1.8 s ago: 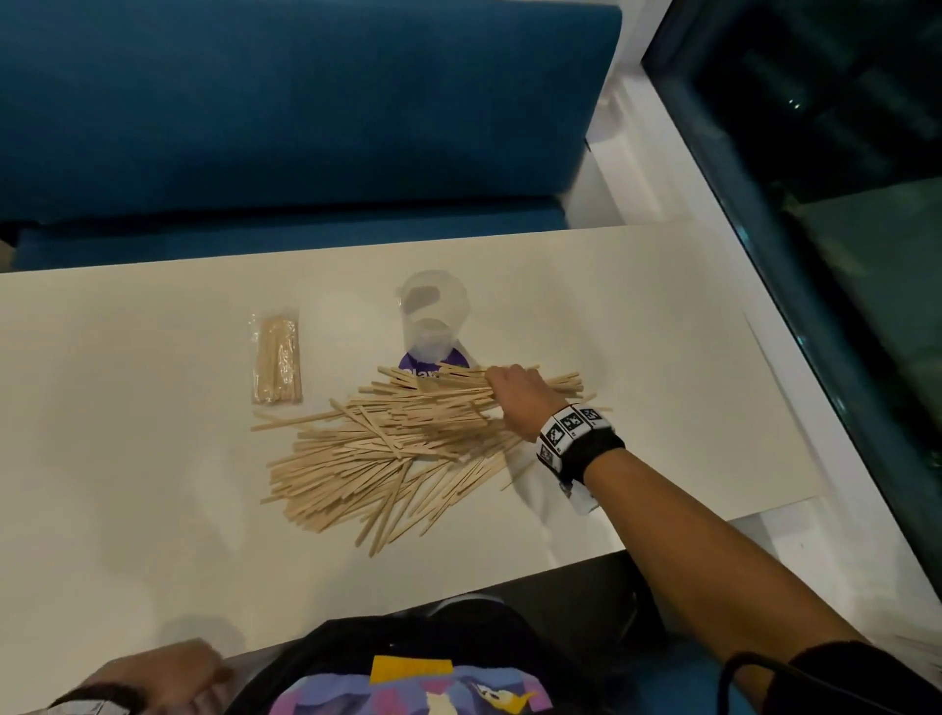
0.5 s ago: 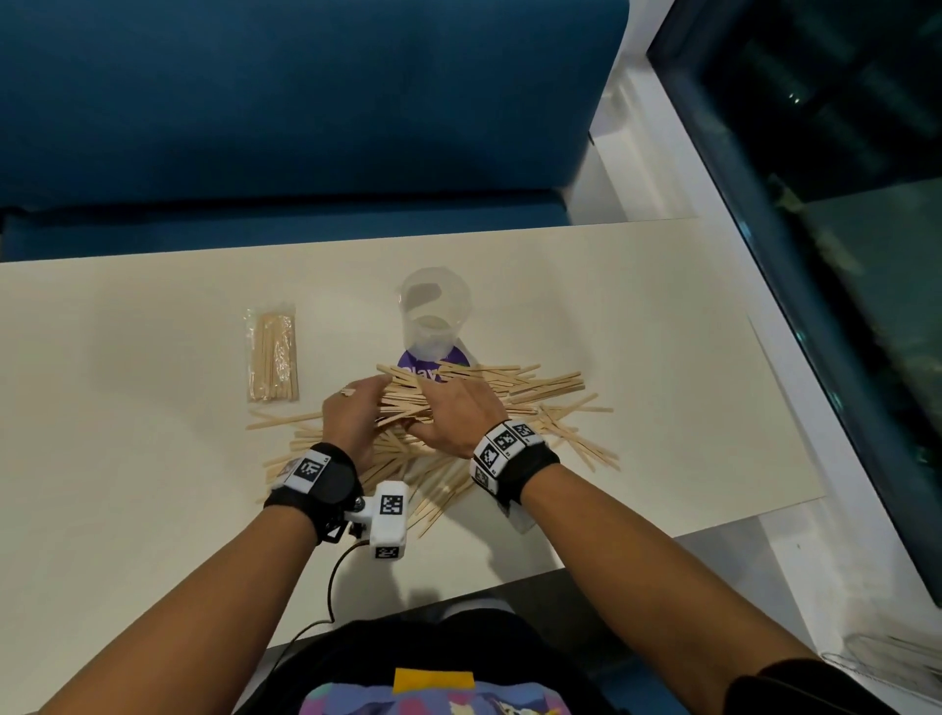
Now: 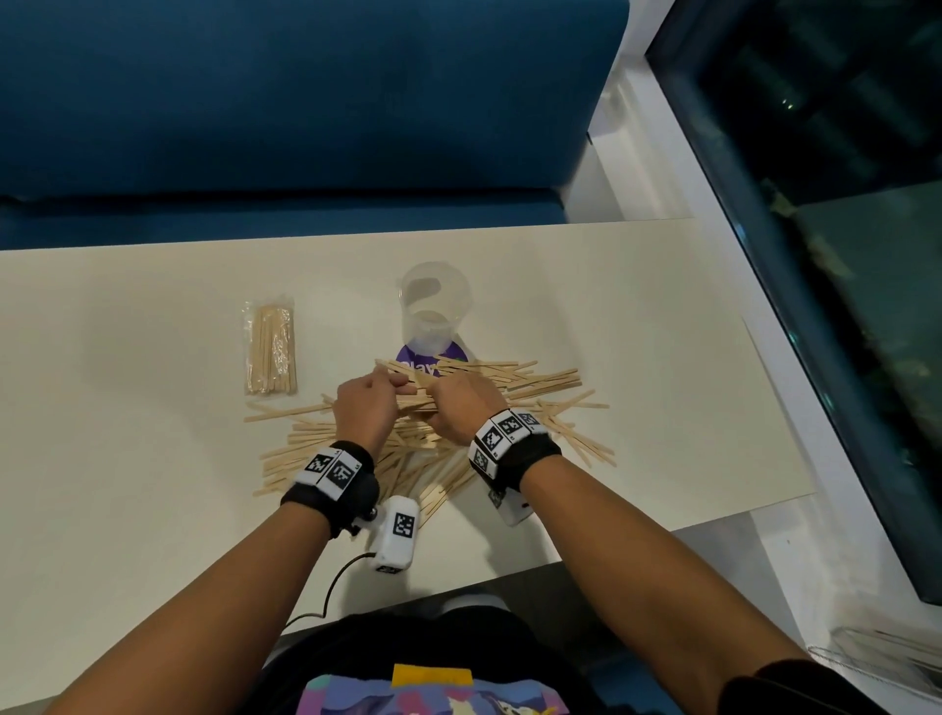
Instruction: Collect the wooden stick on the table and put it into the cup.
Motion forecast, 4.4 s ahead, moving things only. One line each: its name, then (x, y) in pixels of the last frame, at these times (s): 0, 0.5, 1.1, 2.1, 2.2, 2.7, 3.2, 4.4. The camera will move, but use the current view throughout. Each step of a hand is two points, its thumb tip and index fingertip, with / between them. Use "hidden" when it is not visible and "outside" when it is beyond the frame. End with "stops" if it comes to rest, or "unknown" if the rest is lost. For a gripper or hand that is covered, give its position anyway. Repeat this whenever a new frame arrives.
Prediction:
bundle of wooden sticks: (418, 395) (430, 391) (498, 342) (470, 354) (470, 354) (472, 356) (443, 375) (422, 310)
left hand: (380, 367)/(412, 380) (416, 361)/(437, 380) (462, 389)/(478, 403) (450, 346)/(481, 358) (452, 342)/(481, 350) (445, 356)/(455, 384) (432, 365)/(443, 391) (437, 331)/(399, 268)
right hand: (417, 412)/(429, 389) (443, 411)/(429, 393) (475, 302)/(470, 332) (440, 322)/(437, 360) (441, 326)/(435, 359) (439, 328)/(432, 347) (465, 322)/(454, 349) (428, 308)/(428, 305)

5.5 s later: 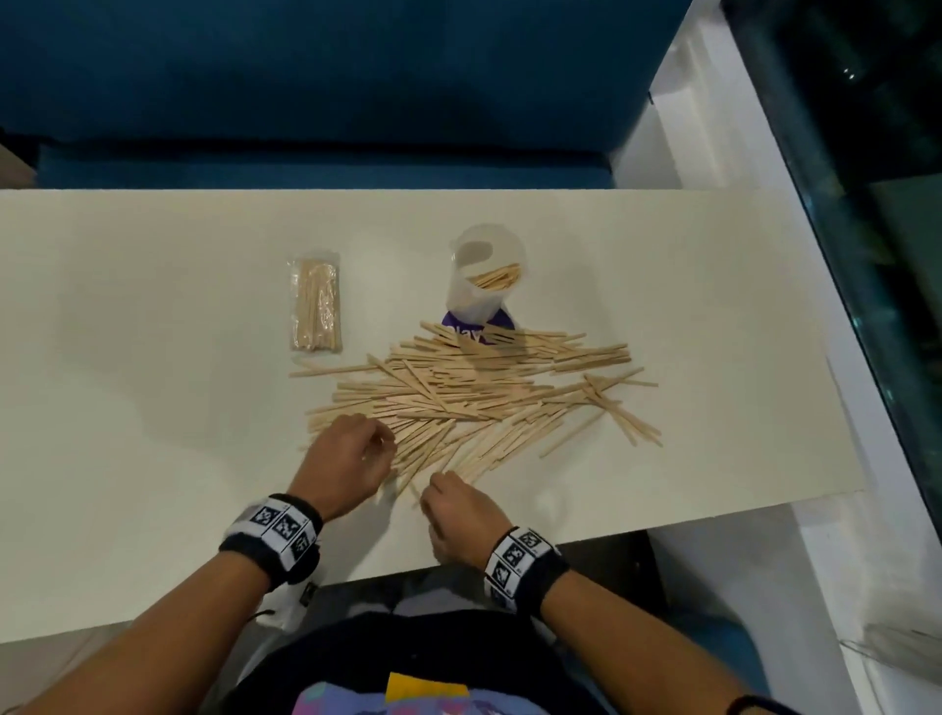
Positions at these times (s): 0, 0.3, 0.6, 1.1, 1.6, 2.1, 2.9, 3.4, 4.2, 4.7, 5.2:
bundle of wooden sticks: hidden hidden hidden hidden hidden (401, 408) (383, 355) (395, 323) (372, 304) (408, 322) (445, 362)
pile of loose wooden sticks: (456, 401) (457, 397) (459, 391) (460, 389) (462, 392) (467, 393) (480, 425) stops
left hand: (394, 451)/(391, 447) (404, 467)/(402, 440) (416, 474)/(402, 434) (420, 461)/(401, 434) (406, 446)/(408, 437) (397, 440)/(402, 416) (400, 360)/(378, 399) (413, 326)/(418, 352) (403, 287)/(406, 326) (439, 311)/(435, 361) (463, 365)/(446, 402)
right hand: (438, 527)/(435, 509) (450, 458)/(450, 452) (461, 453)/(453, 425) (451, 432)/(447, 411) (460, 419)/(453, 409) (481, 409)/(471, 394) (485, 368)/(475, 374) (418, 368)/(408, 354) (442, 382)/(414, 392) (436, 391)/(433, 374) (411, 303)/(433, 257)

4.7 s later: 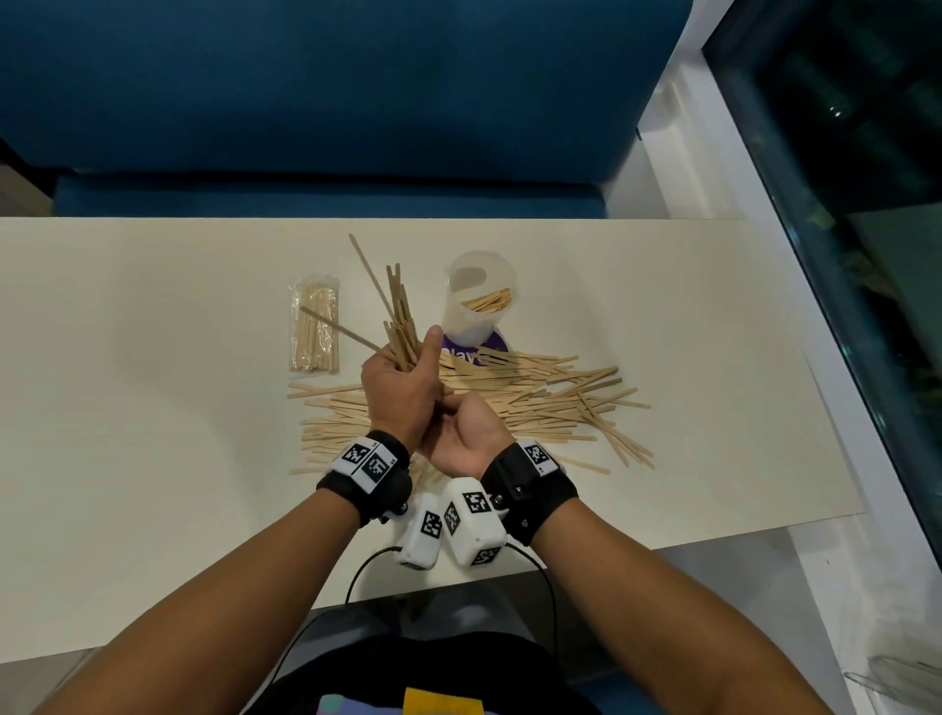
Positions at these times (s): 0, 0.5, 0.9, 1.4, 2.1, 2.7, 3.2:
bundle of wooden sticks: (405, 339) (439, 378) (429, 391) (388, 374) (373, 346) (415, 356) (406, 390)
left hand: (434, 329)/(430, 377) (457, 382)/(440, 418) (440, 397)/(421, 428) (411, 375)/(389, 414) (385, 324)/(392, 378) (439, 359)/(428, 406) (433, 406)/(440, 417)
right hand: (431, 408)/(428, 391) (407, 320)/(429, 278) (419, 321)/(420, 299) (482, 290)/(486, 282) (441, 337)/(439, 354) (469, 298)/(445, 319) (390, 361)/(399, 379)

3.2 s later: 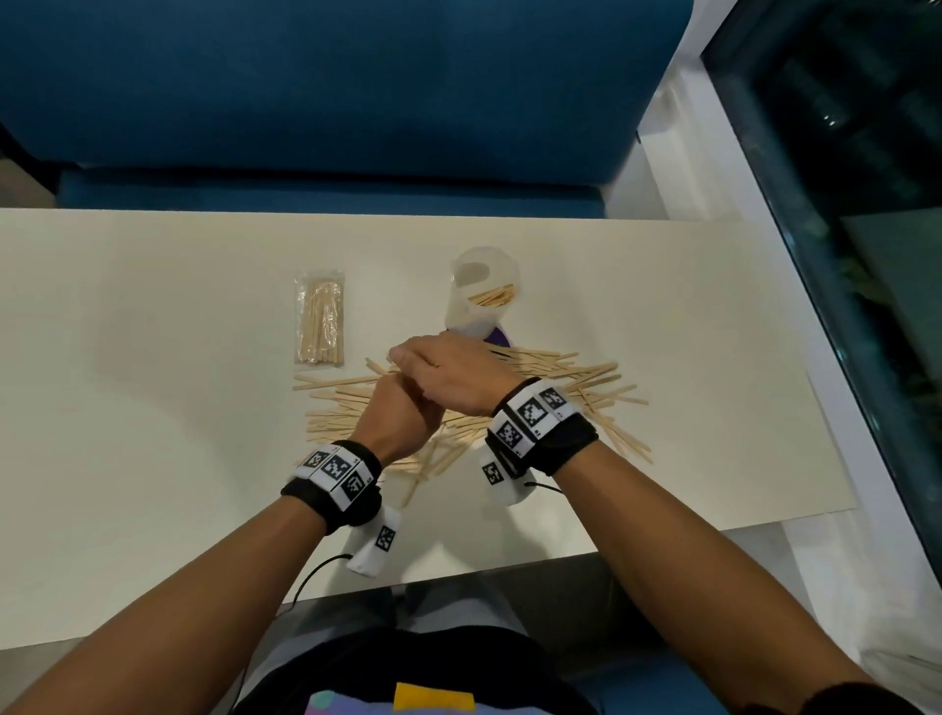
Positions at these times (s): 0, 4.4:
left hand: (438, 395)/(445, 406) (252, 653)/(244, 674)
right hand: (398, 349)/(405, 368) (482, 386)/(479, 354)

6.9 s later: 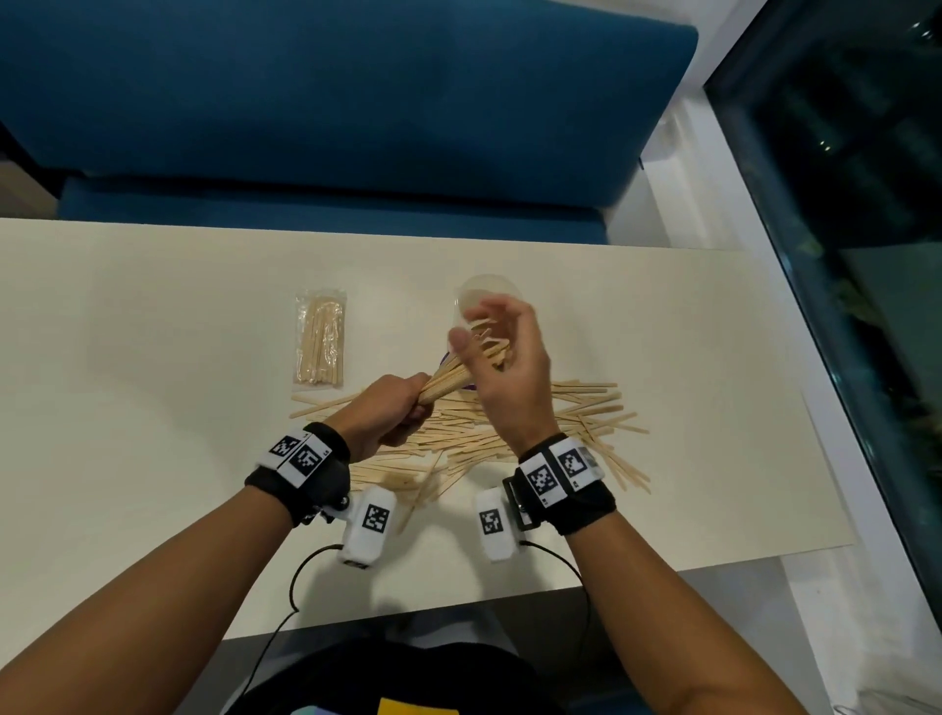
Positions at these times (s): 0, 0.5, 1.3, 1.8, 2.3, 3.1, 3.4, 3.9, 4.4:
bundle of wooden sticks: (453, 376) (427, 408) (508, 320) (476, 317) (484, 320) hidden hidden hidden hidden
left hand: (427, 373)/(420, 405) (417, 398)/(411, 423) (432, 328)/(447, 350) (483, 345)/(457, 278) (493, 341)/(455, 278) (419, 403)/(412, 371) (414, 424)/(415, 389) (406, 417)/(419, 403) (420, 417)/(424, 405)
right hand: (459, 330)/(478, 312) (449, 367)/(436, 375) (549, 310)/(547, 299) (481, 330)/(479, 326) (493, 314)/(492, 299) (505, 363)/(502, 360) (479, 450)/(474, 436) (477, 437)/(476, 406) (471, 416)/(467, 407)

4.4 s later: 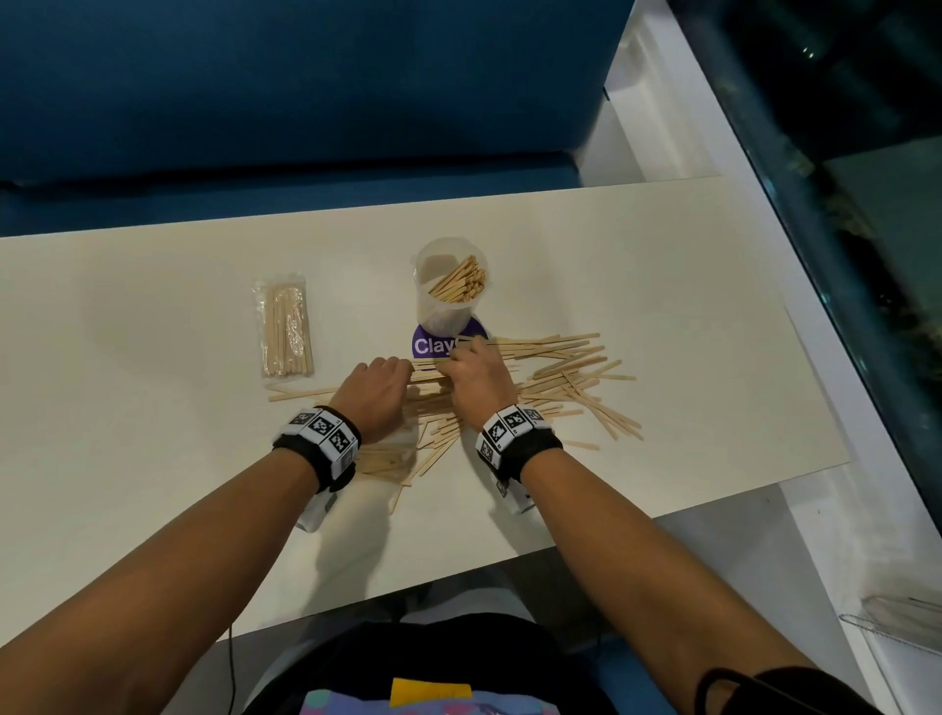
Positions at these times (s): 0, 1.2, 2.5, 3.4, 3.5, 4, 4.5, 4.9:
bundle of wooden sticks: (427, 376) (434, 375) (331, 301) (365, 319) (370, 316) (397, 363) (395, 356) (423, 349)
left hand: (397, 394)/(400, 382) (408, 393)/(382, 396) (349, 309)/(360, 319) (385, 298)/(392, 353) (392, 306)/(391, 358) (406, 369)/(396, 396) (403, 369)/(400, 388) (413, 360)/(399, 384)
right hand: (449, 387)/(444, 378) (511, 359)/(492, 366) (408, 370)/(399, 388) (401, 373)/(383, 369) (415, 356)/(395, 365) (396, 338)/(392, 328) (404, 359)/(390, 347) (446, 334)/(439, 323)

